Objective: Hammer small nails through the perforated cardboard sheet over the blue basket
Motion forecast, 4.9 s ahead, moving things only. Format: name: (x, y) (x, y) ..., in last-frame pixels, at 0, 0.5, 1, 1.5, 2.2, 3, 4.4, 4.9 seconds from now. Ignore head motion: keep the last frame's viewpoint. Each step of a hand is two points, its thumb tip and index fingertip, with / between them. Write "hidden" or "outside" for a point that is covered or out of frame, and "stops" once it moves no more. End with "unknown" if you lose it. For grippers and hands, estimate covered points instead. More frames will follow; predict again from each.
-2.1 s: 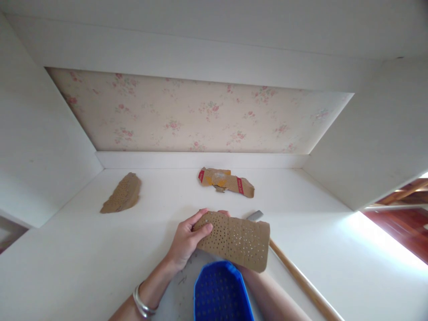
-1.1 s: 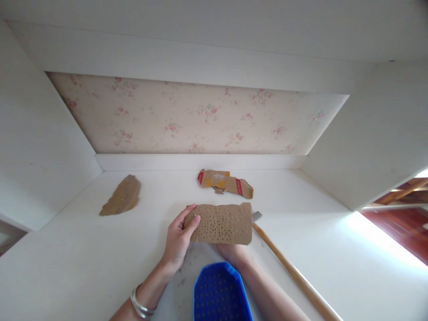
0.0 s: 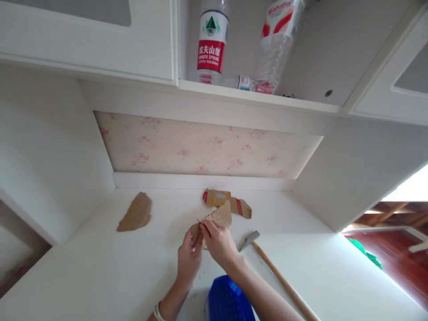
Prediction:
perforated cardboard sheet: (213, 220) (214, 224) (190, 215) (185, 235) (177, 269) outside outside outside
small metal nail: (200, 223) (203, 225) (217, 230) (219, 235) (206, 235) (190, 234) stops
left hand: (203, 236)/(198, 226) (201, 237)/(199, 228) (182, 227)/(179, 229) (165, 263)/(166, 253) (215, 282)/(217, 282) (213, 288)/(211, 269) (187, 308)/(185, 289) (191, 308)/(171, 292)
right hand: (204, 226)/(199, 229) (206, 233)/(204, 238) (222, 237)/(218, 240) (220, 238)/(222, 237) (233, 237)/(226, 256) (262, 292)/(249, 276) (252, 281)/(255, 300) (258, 256)/(249, 256)

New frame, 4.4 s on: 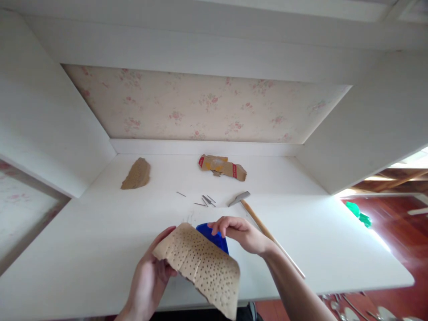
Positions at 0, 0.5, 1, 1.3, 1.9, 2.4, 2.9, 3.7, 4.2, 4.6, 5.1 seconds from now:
perforated cardboard sheet: (199, 266) (194, 252) (199, 247) (193, 250) (191, 251) (190, 245) (184, 235) stops
small metal nail: (211, 199) (211, 199) (211, 199) (211, 199) (211, 199) (211, 199) (213, 199) (232, 216) (224, 224) stops
left hand: (169, 243)/(172, 230) (172, 243)/(161, 232) (180, 256)/(164, 242) (178, 262)/(164, 248) (228, 280)/(235, 262) (227, 267)/(233, 251) (214, 258)/(222, 244) (219, 253)/(225, 241) (215, 256)/(223, 242) (217, 255)/(223, 243) (223, 250)/(226, 240)
right hand: (223, 227)/(225, 240) (239, 209)/(232, 210) (237, 252)/(233, 233) (228, 251)/(224, 232) (228, 251)/(222, 234) (223, 213)/(221, 213) (212, 210)/(214, 206) (227, 227)/(227, 221) (223, 232)/(226, 221) (227, 225)/(226, 222) (227, 227)/(222, 228)

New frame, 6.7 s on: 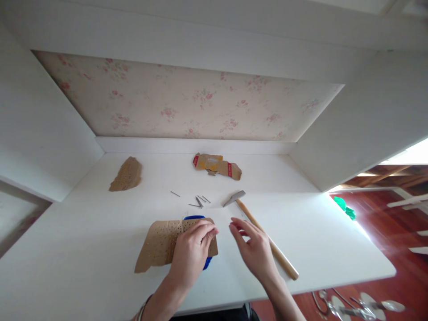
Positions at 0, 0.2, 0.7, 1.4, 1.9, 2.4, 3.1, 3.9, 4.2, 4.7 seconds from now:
wooden-handled hammer: (259, 229) (257, 226) (262, 237) (255, 253) (252, 259) (251, 261) (251, 258) (250, 260) (250, 261) (246, 261)
left hand: (216, 230)/(218, 232) (213, 230)/(215, 233) (212, 228)/(213, 227) (214, 229)/(217, 229) (218, 229)/(220, 233) (216, 229)/(221, 233) (216, 229)/(220, 233) (214, 230)/(215, 237) (215, 231)/(217, 236) (214, 233)/(211, 218)
right hand: (234, 226)/(230, 221) (251, 220)/(256, 211) (254, 215)/(248, 224) (248, 249)/(253, 267) (245, 260)/(248, 276) (245, 262)/(248, 278) (243, 263)/(245, 275) (242, 264)/(245, 277) (243, 263)/(245, 277) (242, 268)/(243, 277)

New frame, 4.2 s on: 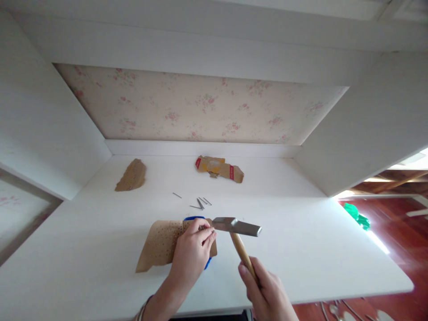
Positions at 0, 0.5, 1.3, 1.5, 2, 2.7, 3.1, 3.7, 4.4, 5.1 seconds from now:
wooden-handled hammer: (247, 263) (244, 263) (246, 258) (243, 260) (256, 260) (250, 263) (243, 257) stops
small metal nail: (177, 195) (177, 195) (177, 195) (177, 195) (178, 196) (173, 194) (200, 213) (211, 221) (213, 224) (213, 225)
left hand: (213, 232)/(216, 237) (213, 234)/(210, 219) (217, 242)/(210, 218) (217, 243)/(211, 218) (176, 197)/(181, 196) (168, 194)/(169, 196) (198, 215)/(205, 217) (212, 221)/(213, 224) (217, 225)/(215, 227) (216, 226)/(215, 227)
right hand: (240, 265)/(242, 279) (239, 269)/(240, 280) (239, 265)/(244, 278) (239, 266)/(244, 280) (250, 265)/(252, 281) (243, 266)/(245, 282) (237, 259)/(235, 271) stops

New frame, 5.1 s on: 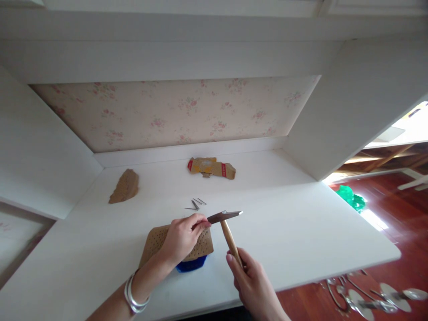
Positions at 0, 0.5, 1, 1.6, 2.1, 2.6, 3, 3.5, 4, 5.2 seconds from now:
left hand: (208, 223)/(208, 225) (206, 222)/(207, 224) (211, 223)/(211, 226) (209, 225)/(210, 228) (211, 226)/(210, 233) (210, 228)/(211, 231) (211, 230)/(211, 232) (214, 236)/(210, 217) (215, 237)/(206, 210) (215, 236)/(208, 212)
right hand: (227, 253)/(230, 266) (227, 252)/(231, 267) (233, 252)/(231, 264) (227, 259)/(230, 273) (231, 257)/(231, 267) (230, 257)/(230, 266) (231, 260)/(231, 269) (231, 260)/(232, 266) (232, 258)/(234, 264) (231, 255)/(239, 268)

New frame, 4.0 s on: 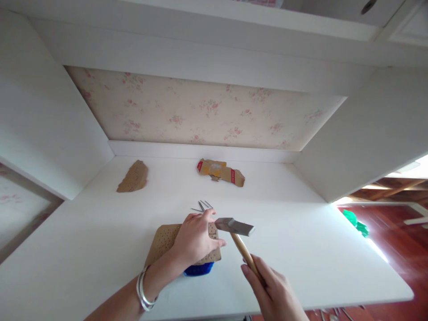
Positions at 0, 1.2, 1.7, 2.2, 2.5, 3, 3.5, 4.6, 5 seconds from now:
wooden-handled hammer: (249, 260) (246, 261) (261, 257) (261, 272) (262, 271) (253, 267) (251, 269) (249, 277) (234, 261)
small metal nail: (197, 210) (197, 210) (197, 210) (197, 210) (198, 209) (198, 212) (216, 240) (216, 241) (212, 234)
left hand: (224, 245)/(217, 215) (225, 244)/(219, 218) (219, 226)/(217, 217) (198, 211)/(202, 211) (200, 210)/(199, 212) (199, 213)/(201, 215) (218, 243)/(217, 246) (218, 244)/(220, 247) (214, 237)/(214, 243)
right hand: (244, 271)/(244, 278) (242, 267)/(250, 283) (254, 261)/(253, 273) (254, 276)/(254, 291) (254, 273)/(255, 288) (247, 269)/(249, 287) (245, 269)/(245, 287) (242, 281)/(239, 295) (221, 260)/(225, 269)

